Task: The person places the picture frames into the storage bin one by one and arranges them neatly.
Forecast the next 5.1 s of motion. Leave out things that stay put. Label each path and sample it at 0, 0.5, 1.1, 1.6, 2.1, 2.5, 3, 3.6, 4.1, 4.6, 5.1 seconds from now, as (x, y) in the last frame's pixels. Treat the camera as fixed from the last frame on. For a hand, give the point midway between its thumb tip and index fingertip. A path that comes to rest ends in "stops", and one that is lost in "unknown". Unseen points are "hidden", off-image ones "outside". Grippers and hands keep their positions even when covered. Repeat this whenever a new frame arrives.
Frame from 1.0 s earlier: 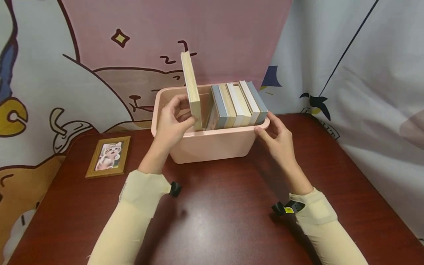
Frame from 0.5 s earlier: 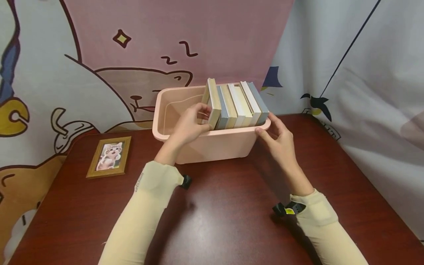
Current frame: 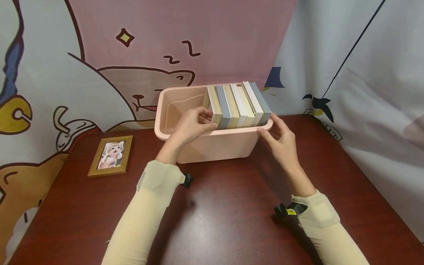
brown wooden picture frame: (111, 155) (111, 155) (111, 155) (111, 155) (111, 155) (111, 155) (112, 155) (115, 154) (123, 142) (127, 103) (152, 86)
left hand: (220, 119) (218, 112) (186, 100) (143, 109) (128, 130) (128, 144) (132, 152) (132, 153) (131, 143) (136, 121) (165, 106)

